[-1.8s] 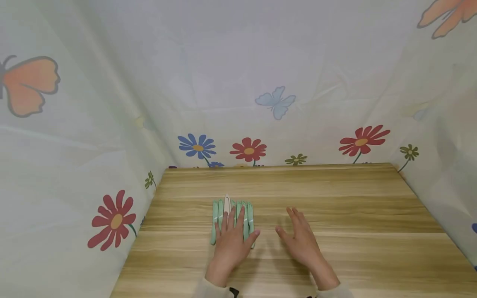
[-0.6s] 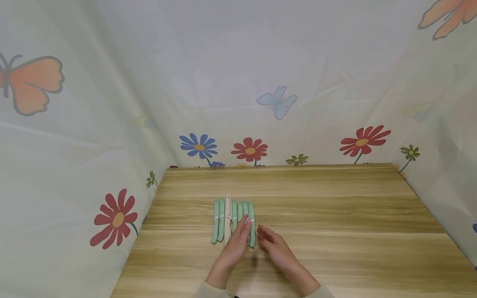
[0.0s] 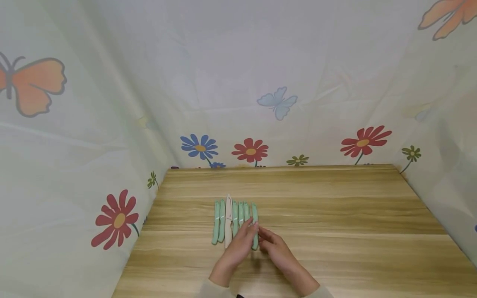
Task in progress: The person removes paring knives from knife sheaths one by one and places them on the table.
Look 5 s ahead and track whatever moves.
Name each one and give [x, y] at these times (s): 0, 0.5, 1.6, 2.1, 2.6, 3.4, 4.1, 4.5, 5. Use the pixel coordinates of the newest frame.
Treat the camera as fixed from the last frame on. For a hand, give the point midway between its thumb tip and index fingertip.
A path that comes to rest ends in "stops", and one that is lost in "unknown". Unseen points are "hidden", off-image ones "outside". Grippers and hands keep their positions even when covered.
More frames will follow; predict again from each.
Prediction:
paring knife with mint green handle: [256, 233] [259, 230] [264, 232] [270, 233] [274, 232] [281, 235] stops
mint green knife sheath: [255, 213] [255, 214] [260, 214] [265, 211] [271, 209] [277, 211] [280, 212] stops
left hand: [257, 217] [264, 221] [266, 226] [269, 227] [277, 232] [284, 235] [285, 235] [287, 236] [284, 229]
right hand: [262, 231] [263, 229] [270, 230] [276, 229] [278, 231] [283, 233] stops

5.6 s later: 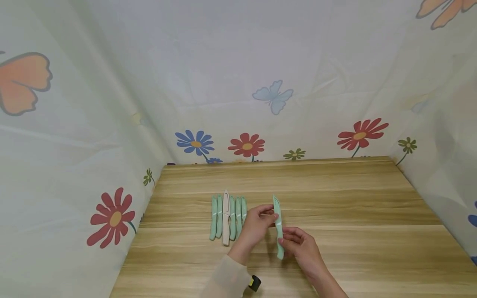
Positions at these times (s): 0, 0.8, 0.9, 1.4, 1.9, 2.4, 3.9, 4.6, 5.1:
mint green knife sheath: [277, 209] [276, 211] [276, 211] [277, 211] [278, 211] [274, 208] [272, 216] [275, 222] [278, 228]
left hand: [279, 208] [279, 210] [279, 210] [280, 210] [281, 210] [278, 208] [276, 213] [278, 219] [281, 225]
right hand: [282, 231] [281, 232] [281, 233] [282, 235] [282, 237] [281, 241] [283, 238] [285, 234] [288, 228]

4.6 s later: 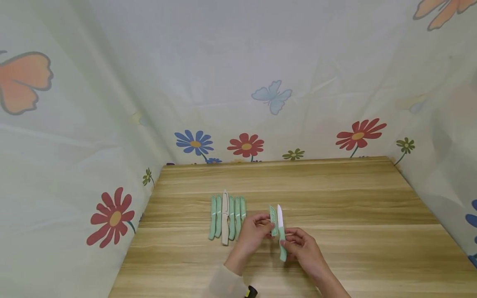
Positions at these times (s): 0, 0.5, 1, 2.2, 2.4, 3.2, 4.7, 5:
paring knife with mint green handle: [282, 234] [285, 229] [285, 226] [287, 224] [288, 223] [302, 212] [302, 203] [303, 202]
mint green knife sheath: [274, 221] [277, 227] [279, 230] [281, 229] [282, 228] [293, 215] [298, 207] [299, 206]
left hand: [277, 218] [280, 224] [282, 228] [284, 225] [286, 224] [296, 214] [300, 208] [300, 207]
right hand: [284, 233] [287, 227] [287, 225] [289, 226] [290, 226] [304, 214] [306, 207] [307, 205]

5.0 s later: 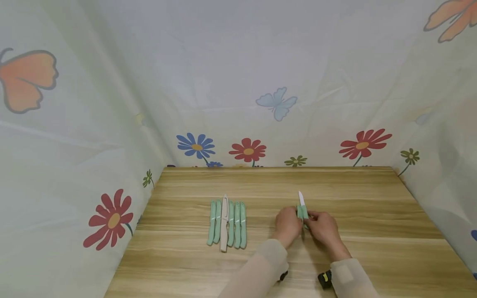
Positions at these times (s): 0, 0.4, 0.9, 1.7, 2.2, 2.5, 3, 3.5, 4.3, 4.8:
left hand: [301, 215] [303, 214] [304, 210] [302, 209] [303, 212] [298, 216] [281, 222] [260, 226] [254, 230] [257, 229]
right hand: [308, 213] [310, 209] [311, 208] [312, 207] [314, 210] [313, 214] [289, 223] [270, 226] [257, 228] [259, 229]

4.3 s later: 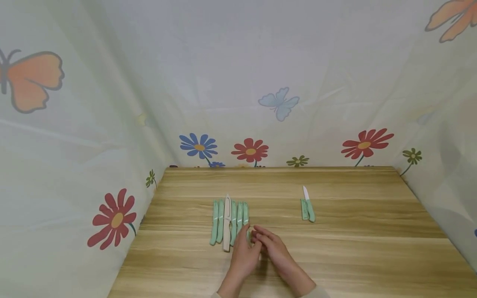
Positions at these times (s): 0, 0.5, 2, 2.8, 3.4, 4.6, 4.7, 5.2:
paring knife with mint green handle: [247, 228] [251, 230] [261, 237] [272, 241] [275, 242] stops
mint green knife sheath: [246, 211] [249, 212] [256, 216] [270, 217] [274, 218] stops
left hand: [257, 230] [260, 229] [261, 230] [275, 238] [279, 240] stops
right hand: [259, 228] [262, 229] [273, 233] [278, 237] stops

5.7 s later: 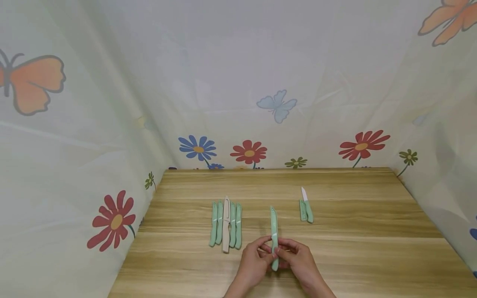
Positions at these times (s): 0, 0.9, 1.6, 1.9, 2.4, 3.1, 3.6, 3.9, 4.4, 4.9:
paring knife with mint green handle: [275, 245] [275, 246] [275, 247] [276, 248] [276, 248] [275, 249] [274, 251] [274, 253] [275, 257] [274, 260]
left hand: [278, 243] [274, 227] [276, 219] [277, 220] [277, 219] [276, 219] [275, 219] [274, 217] stops
right hand: [278, 241] [278, 243] [278, 244] [278, 245] [278, 245] [277, 246] [276, 249] [275, 252] [275, 256] [275, 260]

